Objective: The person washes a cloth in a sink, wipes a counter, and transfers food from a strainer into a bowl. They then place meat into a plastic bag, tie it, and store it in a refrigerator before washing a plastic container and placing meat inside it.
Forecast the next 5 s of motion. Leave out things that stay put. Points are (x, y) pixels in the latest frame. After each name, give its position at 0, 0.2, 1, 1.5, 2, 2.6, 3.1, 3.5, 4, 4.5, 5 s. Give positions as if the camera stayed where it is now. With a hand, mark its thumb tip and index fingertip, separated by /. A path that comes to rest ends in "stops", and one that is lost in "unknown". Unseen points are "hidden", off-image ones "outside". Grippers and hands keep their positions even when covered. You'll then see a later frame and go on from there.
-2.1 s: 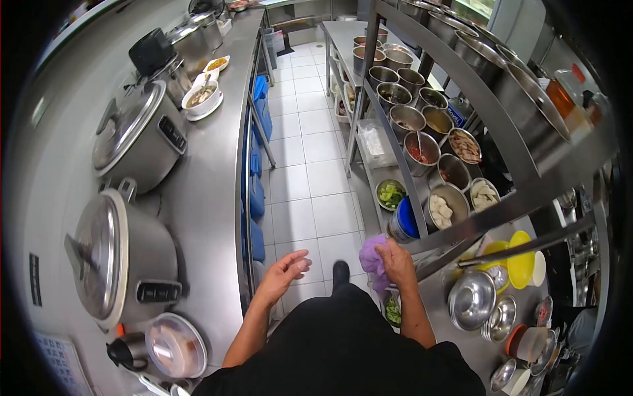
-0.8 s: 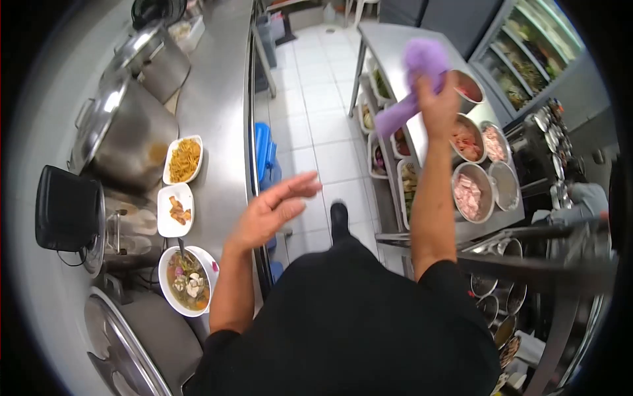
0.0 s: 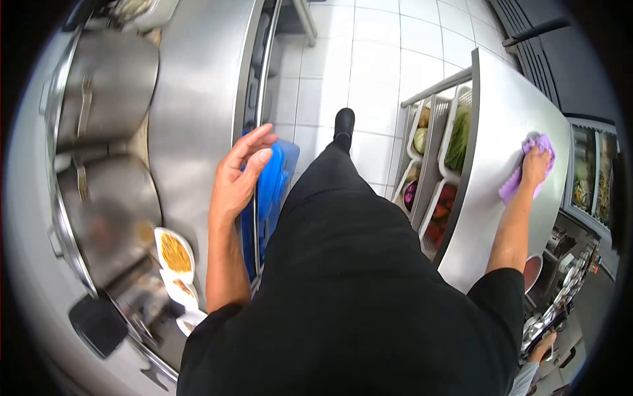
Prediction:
purple cloth: (532, 162) (542, 164) (521, 16) hidden hidden hidden hidden hidden hidden hidden hidden
left hand: (269, 152)/(268, 127) (316, 19)/(318, 6) outside unknown
right hand: (535, 144)/(546, 147) (547, 159)/(555, 158) (524, 11)/(528, 19) unknown

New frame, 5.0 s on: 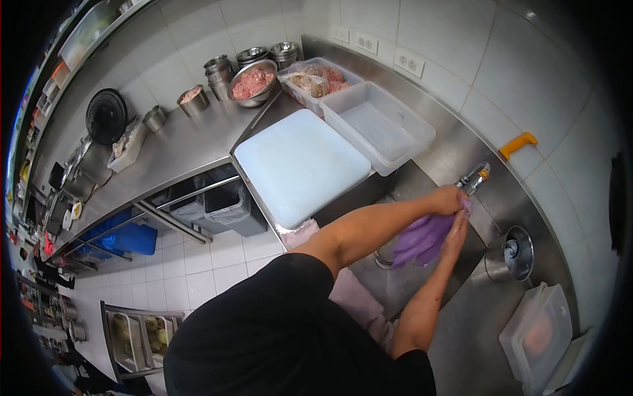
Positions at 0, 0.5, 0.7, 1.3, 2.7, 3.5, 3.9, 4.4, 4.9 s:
purple cloth: (423, 239) (419, 252) (416, 267) (427, 229) (416, 216) (425, 232) (429, 210) (419, 225) (423, 225)
left hand: (465, 207)/(463, 203) (457, 222)/(453, 224) (451, 212)/(453, 218) (446, 189)/(449, 196) (426, 208)/(426, 214) (435, 214)/(440, 221) (451, 186)/(453, 189) (435, 206)/(435, 214) (425, 216)/(430, 222)
right hand: (457, 210)/(454, 209) (439, 208)/(440, 211) (454, 205)/(449, 212) (439, 231)/(439, 232) (416, 219)/(427, 213) (446, 213)/(460, 215) (404, 227)/(408, 226) (407, 228)/(423, 217) (410, 218)/(433, 207)

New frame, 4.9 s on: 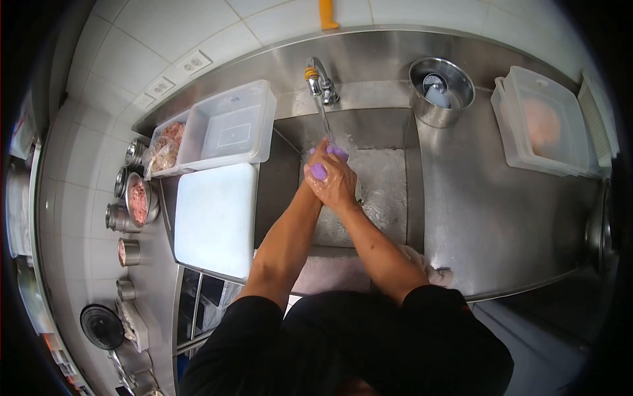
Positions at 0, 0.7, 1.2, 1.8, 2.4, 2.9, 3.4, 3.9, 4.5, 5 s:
purple cloth: (326, 163) (316, 156) (341, 186) (320, 162) (339, 184) (312, 190) (331, 154) (354, 146) (308, 190) (335, 207)
round metal sink drain strainer: (340, 196) (340, 196) (340, 196) (340, 196) (340, 196) (341, 189) (324, 182) stops
left hand: (327, 151)/(335, 150) (296, 120)/(298, 123) (311, 143)/(344, 148) (320, 153)/(335, 157) (346, 178)/(347, 176) (309, 200)/(300, 181) (339, 166)/(335, 165) (350, 162)/(337, 129) (321, 193)/(324, 191) (346, 210)/(339, 211)
right hand: (301, 179)/(314, 143) (337, 178)/(334, 164) (330, 156)/(330, 147) (351, 166)/(325, 143) (344, 166)/(338, 158) (352, 203)/(359, 197) (361, 148)/(352, 129) (337, 104)/(327, 88) (346, 197)/(307, 185) (343, 188)/(334, 179)

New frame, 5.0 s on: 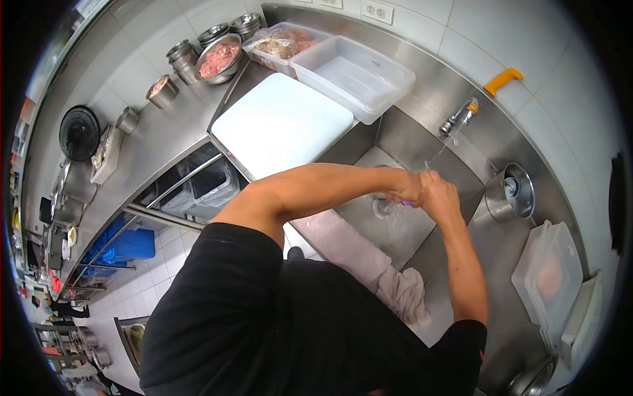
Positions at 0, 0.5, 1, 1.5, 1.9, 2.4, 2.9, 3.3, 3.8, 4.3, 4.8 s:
purple cloth: (408, 201) (404, 209) (316, 176) (170, 186) (190, 134) (164, 121) (114, 192) (121, 187) (116, 188) (101, 214) (88, 240)
left hand: (416, 209)/(409, 206) (395, 204)/(414, 183) (200, 273)/(195, 268) (221, 348)/(220, 345) (173, 320)/(177, 323) (152, 288)/(157, 293) (145, 289)/(152, 292) (135, 294)/(140, 295) (129, 278)/(132, 278) (111, 270)/(115, 272) (94, 292)/(97, 294)
right hand: (422, 194)/(424, 182) (392, 215)/(402, 207) (322, 195)/(333, 183) (149, 173)/(165, 166) (184, 135)/(188, 115) (152, 130)/(156, 121) (108, 198)/(106, 197) (115, 192)/(114, 189) (107, 192)/(107, 188) (97, 218)/(94, 219) (85, 245)/(83, 247)

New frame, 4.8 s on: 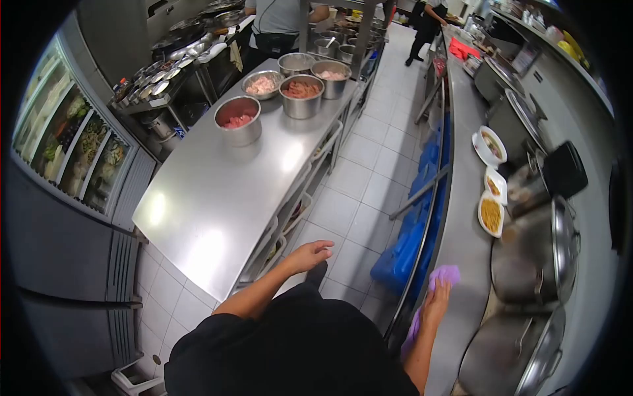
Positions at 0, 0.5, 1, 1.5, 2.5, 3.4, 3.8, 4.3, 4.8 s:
purple cloth: (440, 287) (449, 231) (442, 176) (468, 116) (444, 91) (381, 25) (375, 11) stops
left hand: (330, 254)/(332, 244) (368, 162)/(369, 158) (374, 79)/(373, 78) (410, 39)/(411, 42) outside (405, 22)/(401, 21) (403, 22)/(398, 23) (398, 16)/(393, 16) (389, 9)/(385, 8)
right hand: (433, 290)/(438, 279) (443, 218)/(446, 208) (454, 120)/(452, 115) (462, 92)/(466, 90) (450, 63)/(449, 59) (400, 6)/(398, 3) (384, 14)/(381, 13) (389, 16)/(387, 14) (377, 13)/(374, 12)

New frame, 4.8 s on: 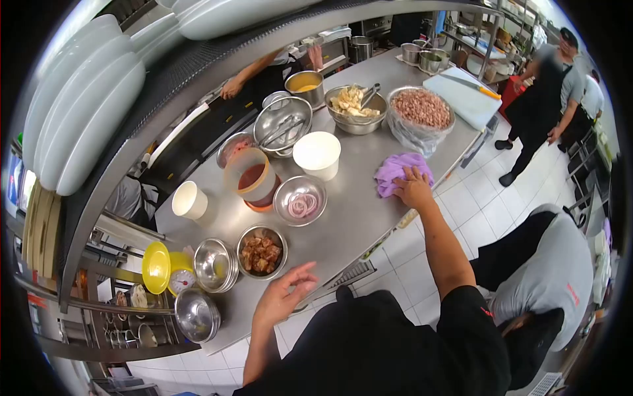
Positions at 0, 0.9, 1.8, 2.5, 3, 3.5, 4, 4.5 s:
metal mesh strainer with fried food: (355, 103) (355, 103) (355, 105) (352, 94) (339, 101) (339, 102) (332, 96) (328, 102)
metal tongs: (369, 96) (369, 96) (364, 100) (375, 78) (388, 86) (388, 105) (385, 85) (396, 123)
white paper bowl: (318, 154) (351, 141) (364, 154) stops
left hand: (313, 288)/(313, 264) (374, 152)/(364, 142) (348, 113)/(342, 117) (333, 103)/(337, 112) (316, 106)/(307, 112) (316, 113)/(301, 109) (310, 113)/(294, 110) (307, 123)/(292, 121)
right hand: (396, 192)/(396, 179) (394, 93)/(388, 80) (375, 98)/(372, 95) (390, 81)/(387, 75) (411, 83)/(399, 75) (410, 102)/(400, 95) (408, 87)/(399, 76) (416, 115)/(404, 106)

